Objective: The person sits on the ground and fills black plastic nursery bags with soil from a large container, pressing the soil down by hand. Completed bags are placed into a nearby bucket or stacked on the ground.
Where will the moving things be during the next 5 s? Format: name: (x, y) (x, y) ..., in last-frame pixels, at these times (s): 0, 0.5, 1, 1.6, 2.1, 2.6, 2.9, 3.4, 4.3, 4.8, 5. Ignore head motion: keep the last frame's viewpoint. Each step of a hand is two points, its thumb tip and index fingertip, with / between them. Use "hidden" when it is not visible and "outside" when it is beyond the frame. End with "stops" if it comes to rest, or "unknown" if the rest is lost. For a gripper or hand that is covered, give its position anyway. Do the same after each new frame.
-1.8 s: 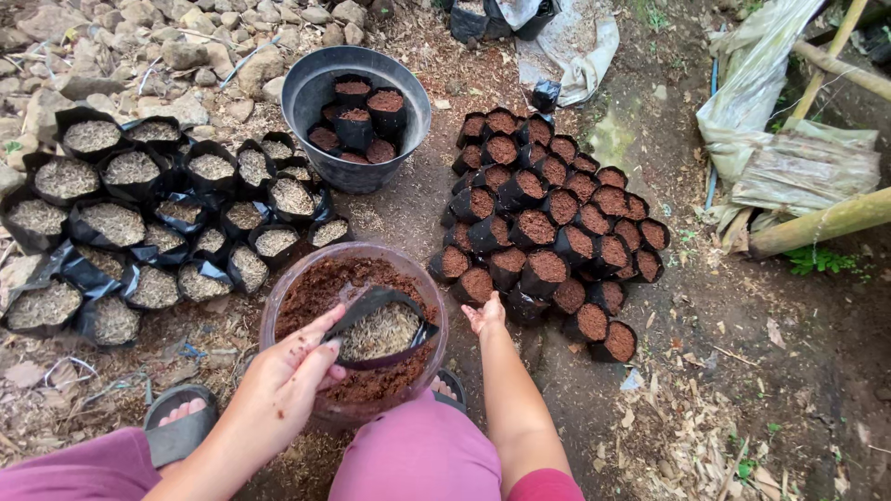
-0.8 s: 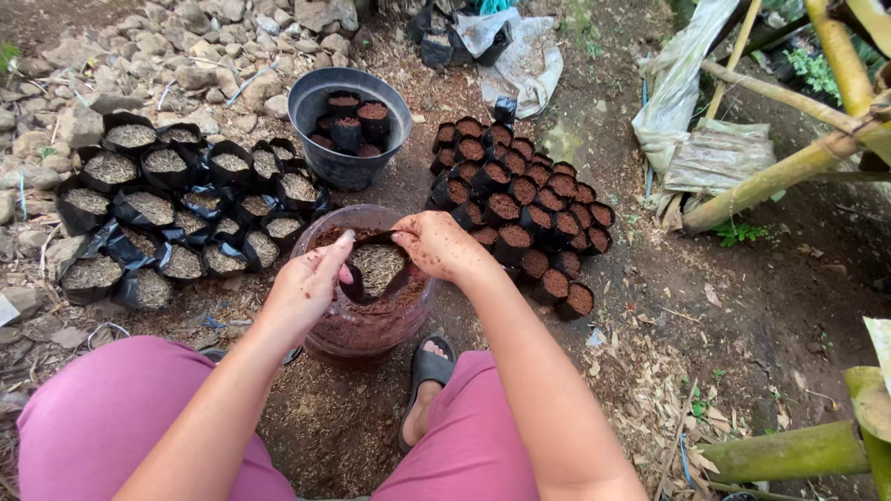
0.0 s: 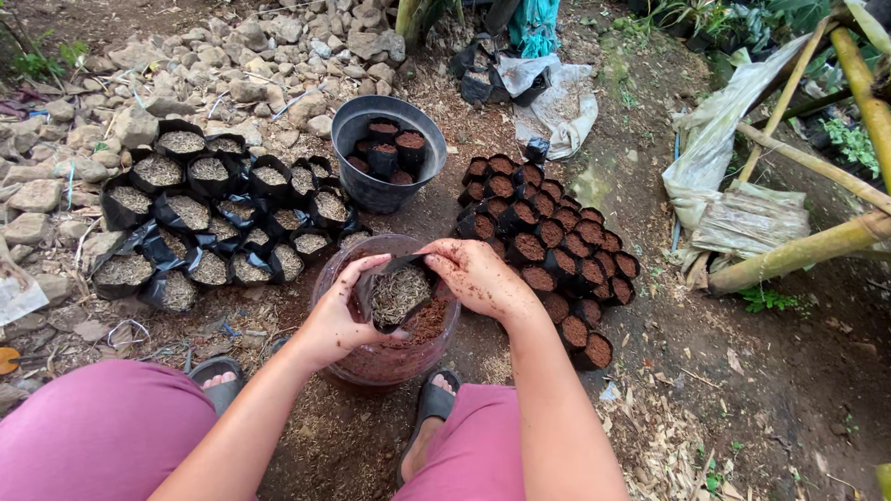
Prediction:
black plastic nursery bag: (398, 295) (392, 279) (413, 276) (400, 279) (394, 275) (390, 268) (388, 265) (378, 261) (390, 273) (384, 283) (375, 279)
left hand: (403, 339)/(388, 260) (399, 323)/(378, 261) (413, 332)/(410, 249) (410, 328)/(393, 249) (405, 323)/(390, 246) (401, 313)/(384, 240) (400, 312)/(382, 240) (389, 309)/(373, 236) (403, 312)/(374, 250) stops
right hand: (426, 258)/(416, 253) (426, 313)/(412, 299) (391, 285)/(389, 277) (367, 298)/(365, 284) (372, 293)/(369, 277) (387, 299)/(379, 284) (370, 292)/(365, 271) (377, 335)/(368, 316) (434, 280)/(431, 250) (405, 292)/(384, 264) (402, 298)/(379, 273)

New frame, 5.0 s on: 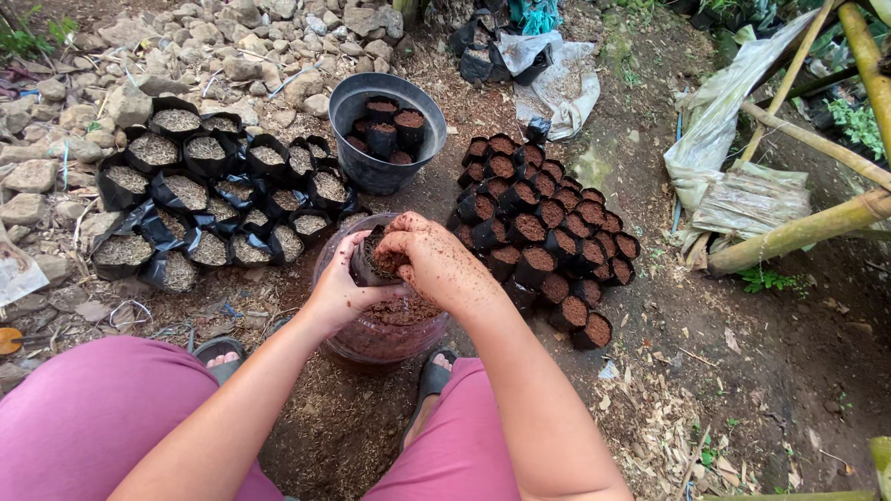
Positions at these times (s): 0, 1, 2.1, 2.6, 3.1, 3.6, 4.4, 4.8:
black plastic nursery bag: (377, 259) (377, 259) (376, 257) (375, 258) (382, 254) (392, 252) (386, 284) (382, 272)
left hand: (403, 294)/(373, 234) (404, 293)/(378, 235) (405, 291)/(377, 232) (404, 294)/(374, 236) (403, 291)/(372, 235) (405, 289)/(369, 232) (355, 260)/(394, 261) (327, 250)/(382, 242)
right hand: (405, 277)/(382, 252) (397, 270)/(382, 247) (385, 259)/(387, 243) (383, 272)/(377, 253) (421, 268)/(395, 258) (429, 228)/(431, 221) (398, 243)/(398, 235) (449, 279)/(396, 240)

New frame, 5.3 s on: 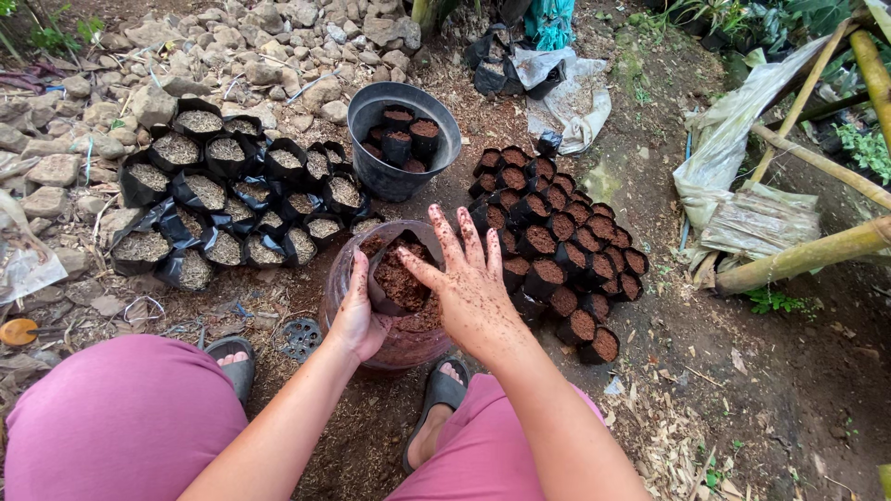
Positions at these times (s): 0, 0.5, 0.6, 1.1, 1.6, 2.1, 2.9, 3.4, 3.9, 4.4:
left hand: (356, 253)/(396, 250) (346, 255)/(394, 250) (347, 256)/(393, 250) (335, 251)/(388, 245) (339, 253)/(387, 242) (348, 256)/(384, 243) (338, 257)/(388, 245) (339, 252)/(393, 249) (351, 252)/(402, 255) (347, 250)/(398, 250)
right hand: (454, 292)/(400, 256) (433, 306)/(378, 276) (435, 302)/(377, 274) (446, 302)/(400, 280) (454, 287)/(406, 250) (452, 282)/(403, 246) (446, 291)/(400, 260) (434, 310)/(384, 294) (428, 302)/(382, 294) (457, 297)/(408, 289)

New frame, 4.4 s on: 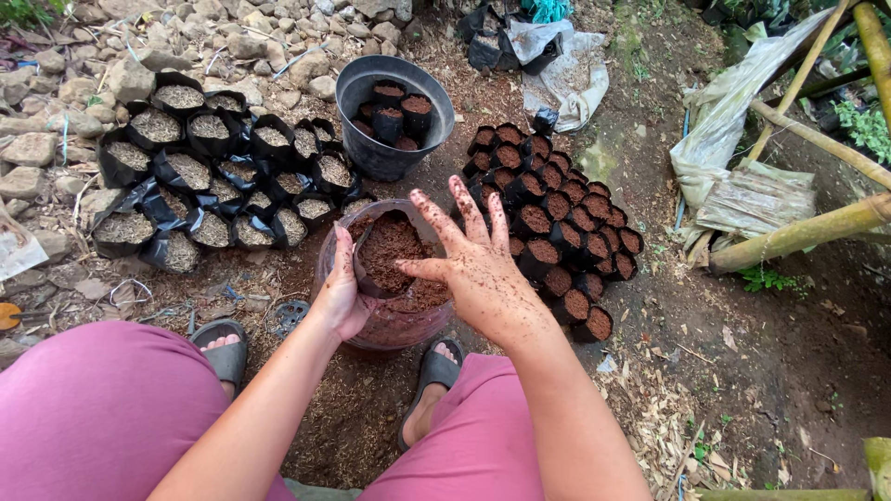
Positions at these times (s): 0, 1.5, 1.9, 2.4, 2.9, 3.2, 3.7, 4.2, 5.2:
left hand: (335, 229)/(388, 230) (344, 238)/(386, 236) (334, 233)/(377, 227) (329, 227)/(368, 218) (315, 225)/(373, 219) (310, 225)/(369, 215) (329, 228)/(380, 220) (339, 230)/(387, 225) (325, 222)/(380, 217)
right hand: (448, 277)/(398, 269) (441, 260)/(398, 227) (466, 247)/(424, 227) (392, 286)/(380, 281) (377, 305)/(374, 296) (410, 270)/(412, 256) (414, 254)/(402, 233) (405, 272)/(398, 254) (447, 286)/(386, 266)

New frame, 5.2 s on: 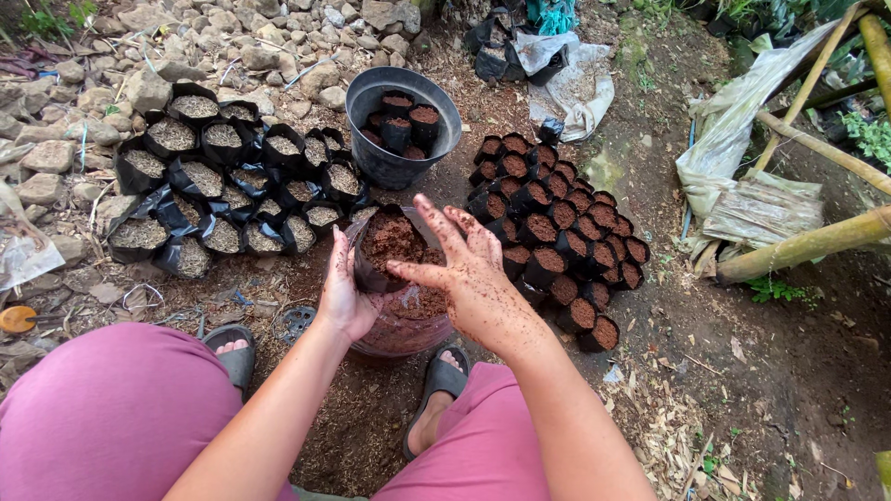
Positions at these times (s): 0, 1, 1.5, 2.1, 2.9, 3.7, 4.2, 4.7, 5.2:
right hand: (453, 292)/(393, 271) (451, 275)/(404, 252) (453, 271)/(409, 240) (444, 276)/(394, 246) (442, 270)/(395, 236) (433, 285)/(389, 272) (426, 288)/(369, 271) (428, 285)/(369, 275) (437, 281)/(396, 263)

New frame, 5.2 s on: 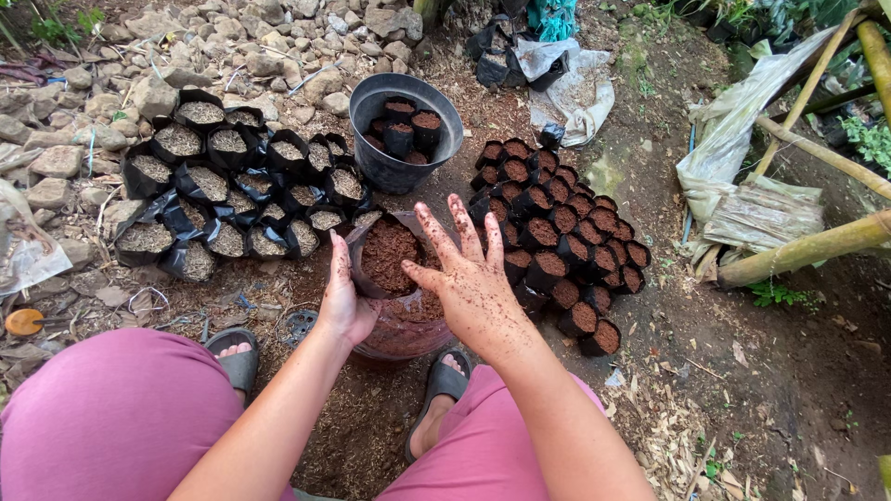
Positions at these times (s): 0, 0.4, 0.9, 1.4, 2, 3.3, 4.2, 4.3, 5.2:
black plastic nursery bag: (386, 257) (386, 255) (397, 258) (421, 244) (414, 244) (413, 251) (402, 245) stops
left hand: (332, 238)/(376, 231) (333, 240)/(370, 232) (346, 244)/(386, 240) (429, 298)/(384, 204) (443, 295)/(392, 196) (437, 292)/(391, 210) (429, 282)/(376, 209) (429, 281)/(372, 208) (430, 288)/(384, 210)
right hand: (441, 286)/(401, 268) (444, 282)/(412, 258) (432, 250)/(436, 248) (461, 226)/(460, 223) (454, 222)/(458, 228) (446, 232)/(450, 229) (458, 268)/(423, 225) (461, 265)/(424, 222) (436, 263)/(411, 218)

